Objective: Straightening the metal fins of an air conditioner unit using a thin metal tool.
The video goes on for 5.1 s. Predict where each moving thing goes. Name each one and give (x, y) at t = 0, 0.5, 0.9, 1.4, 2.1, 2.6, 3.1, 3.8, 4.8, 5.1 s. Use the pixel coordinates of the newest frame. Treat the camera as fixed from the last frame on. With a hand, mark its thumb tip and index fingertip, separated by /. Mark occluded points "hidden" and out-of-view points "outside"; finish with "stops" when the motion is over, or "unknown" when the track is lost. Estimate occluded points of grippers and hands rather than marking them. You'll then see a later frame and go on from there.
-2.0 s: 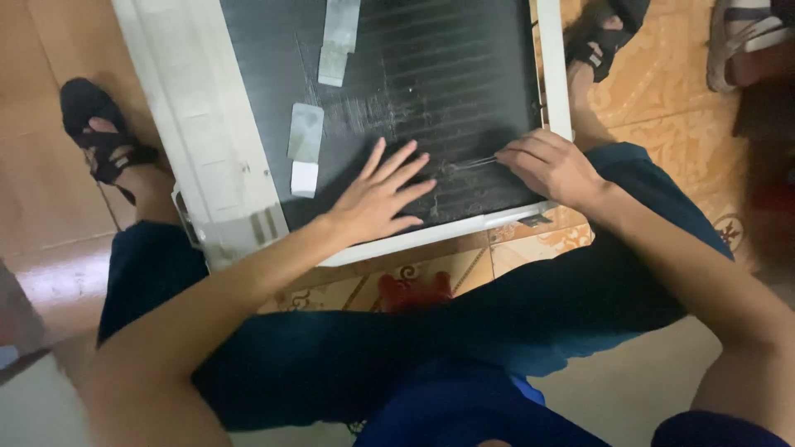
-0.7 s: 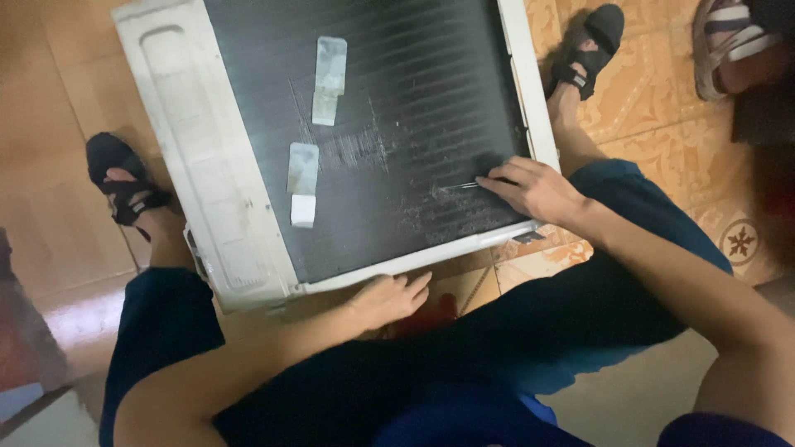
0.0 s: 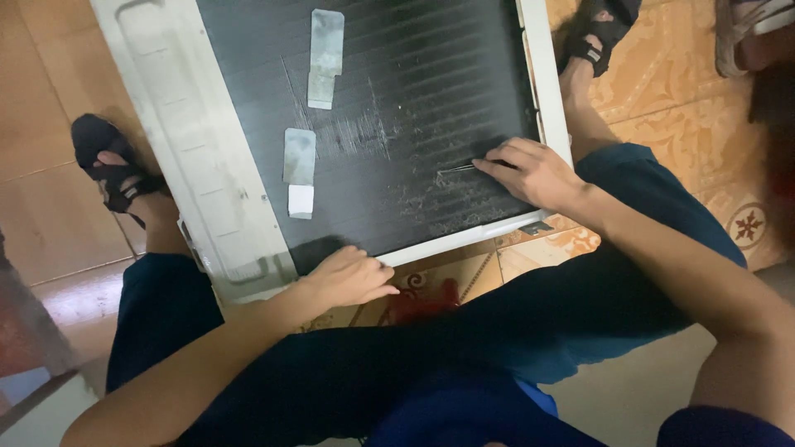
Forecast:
thin metal tweezers: (465, 166) (472, 180) (468, 178) (465, 172) (471, 171) (470, 192) (470, 170) (481, 169) (474, 170) (475, 182)
right hand: (488, 168)/(480, 165) (500, 180)/(486, 175) (495, 178)/(482, 173) (490, 171)/(479, 167) (498, 176)/(483, 167) (499, 190)/(481, 184) (497, 174)/(482, 164) (510, 176)/(495, 167) (502, 175)/(486, 169) (504, 186)/(489, 179)

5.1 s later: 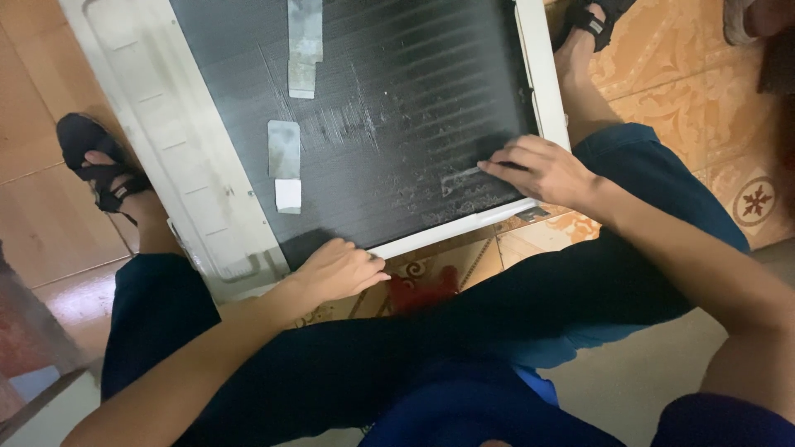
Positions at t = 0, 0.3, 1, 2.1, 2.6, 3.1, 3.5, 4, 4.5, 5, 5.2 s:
thin metal tweezers: (470, 171) (471, 165) (479, 175) (516, 151) (500, 165) (505, 158) (504, 156) (496, 159) (515, 163) (518, 153) (507, 173)
left hand: (382, 274)/(372, 270) (382, 275)/(369, 271) (404, 237)/(408, 229) (471, 184)/(468, 181) (447, 195)/(451, 193) (466, 192)/(466, 182) (465, 268)/(463, 264) (475, 238)/(464, 237) (469, 187)/(469, 177) (467, 277)/(449, 268) (450, 279)/(454, 273)
right hand: (499, 174)/(484, 167) (494, 168)/(482, 163) (516, 181)/(496, 168) (538, 149)/(532, 148) (529, 167)/(517, 161) (535, 165)/(524, 155) (532, 164)/(524, 157) (519, 161)/(511, 156) (540, 164)/(532, 161) (534, 158)/(530, 151) (524, 172)/(526, 168)

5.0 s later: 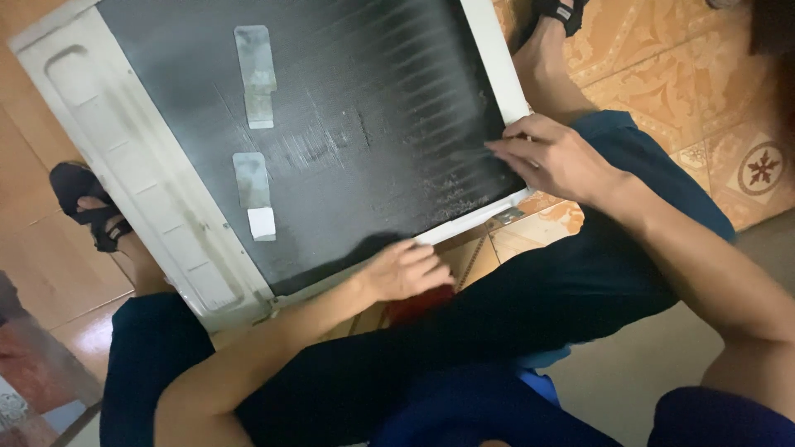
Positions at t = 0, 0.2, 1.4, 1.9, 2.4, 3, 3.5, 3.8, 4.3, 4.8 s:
thin metal tweezers: (486, 150) (479, 171) (471, 169) (472, 174) (472, 183) (481, 163) (465, 173) (446, 167) (439, 169) (436, 173)
left hand: (454, 280)/(436, 271) (434, 284)/(439, 277) (412, 282)/(413, 284) (413, 282)/(413, 284) (431, 205)/(426, 192) (446, 198)/(439, 198) (438, 278)/(423, 279) (429, 275)/(445, 264) (423, 294)/(419, 297) (404, 223)/(398, 224)
right hand: (503, 154)/(498, 147) (495, 169)/(497, 164) (491, 162)/(488, 164) (488, 169)/(488, 170) (490, 178)/(485, 178) (497, 159)/(496, 158) (483, 170)/(479, 168) (460, 162)/(456, 160) (457, 162)/(453, 163) (453, 168)/(449, 167)

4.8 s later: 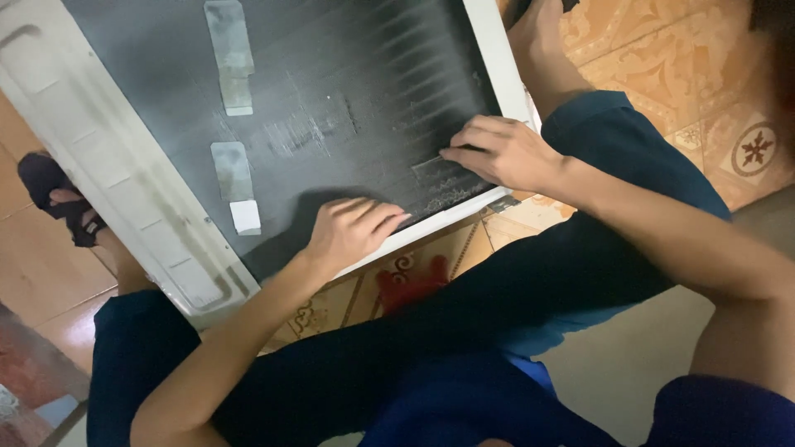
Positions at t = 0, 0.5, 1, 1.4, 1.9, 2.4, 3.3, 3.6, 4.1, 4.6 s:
thin metal tweezers: (435, 159) (446, 171) (455, 155) (462, 152) (462, 155) (470, 163) (467, 162) (468, 167) stops
left hand: (401, 213)/(396, 213) (419, 201)/(407, 185) (425, 179)/(423, 173) (435, 199)/(415, 205) (458, 240)/(433, 247) (411, 280)/(390, 280) (413, 275)/(392, 275) (414, 276)/(394, 276) (413, 274)/(394, 274) (444, 202)/(438, 177)
right hand: (454, 154)/(449, 153) (468, 166)/(461, 164) (473, 151)/(470, 150) (476, 145)/(479, 146) (487, 149)/(477, 149) (494, 156)/(485, 156) (491, 153)/(481, 156) (494, 156)/(482, 160) (491, 155)/(482, 157) (499, 156)/(488, 159)

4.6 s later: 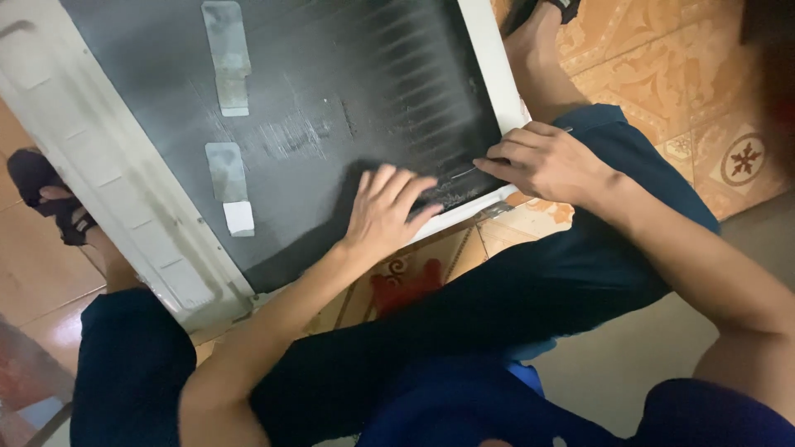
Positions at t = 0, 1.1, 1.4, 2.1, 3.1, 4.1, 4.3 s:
thin metal tweezers: (468, 170) (461, 188) (442, 206) (437, 204) (494, 178) (492, 167) (491, 178)
left hand: (440, 206)/(435, 181) (382, 299)/(371, 304) (399, 294)/(381, 293) (387, 280)/(369, 285) (391, 225)/(399, 219) (383, 251)/(392, 233) (382, 250)/(392, 233)
right hand: (495, 161)/(484, 163) (474, 184)/(473, 182) (454, 205)/(449, 201) (459, 204)/(454, 204) (505, 178)/(503, 173) (506, 160)/(505, 160) (504, 168)/(501, 167)

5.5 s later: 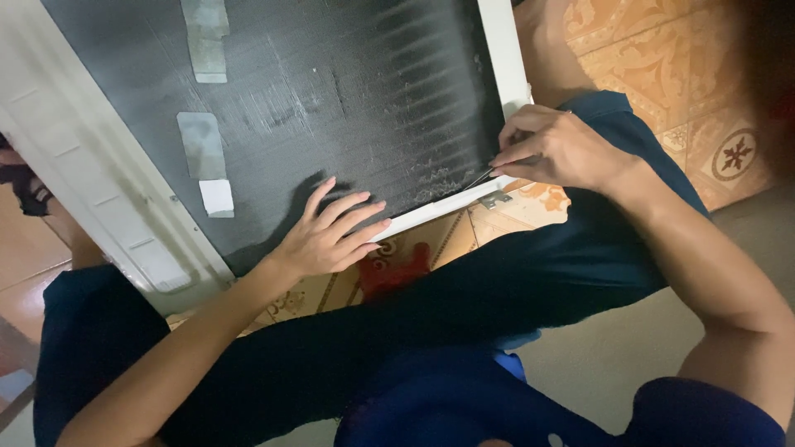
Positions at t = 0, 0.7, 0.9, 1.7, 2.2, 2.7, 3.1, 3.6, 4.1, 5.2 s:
thin metal tweezers: (486, 173) (484, 175) (482, 168) (478, 161) (472, 177) (474, 177) (475, 169) (474, 175) (472, 172) (465, 176)
right hand: (497, 167)/(494, 165) (495, 171)/(492, 168) (495, 166)/(494, 163) (493, 158)/(491, 152) (483, 174)/(480, 170) (486, 175)/(483, 169) (487, 168)/(485, 160) (488, 174)/(483, 167) (484, 170)/(482, 164) (478, 173)/(477, 168)

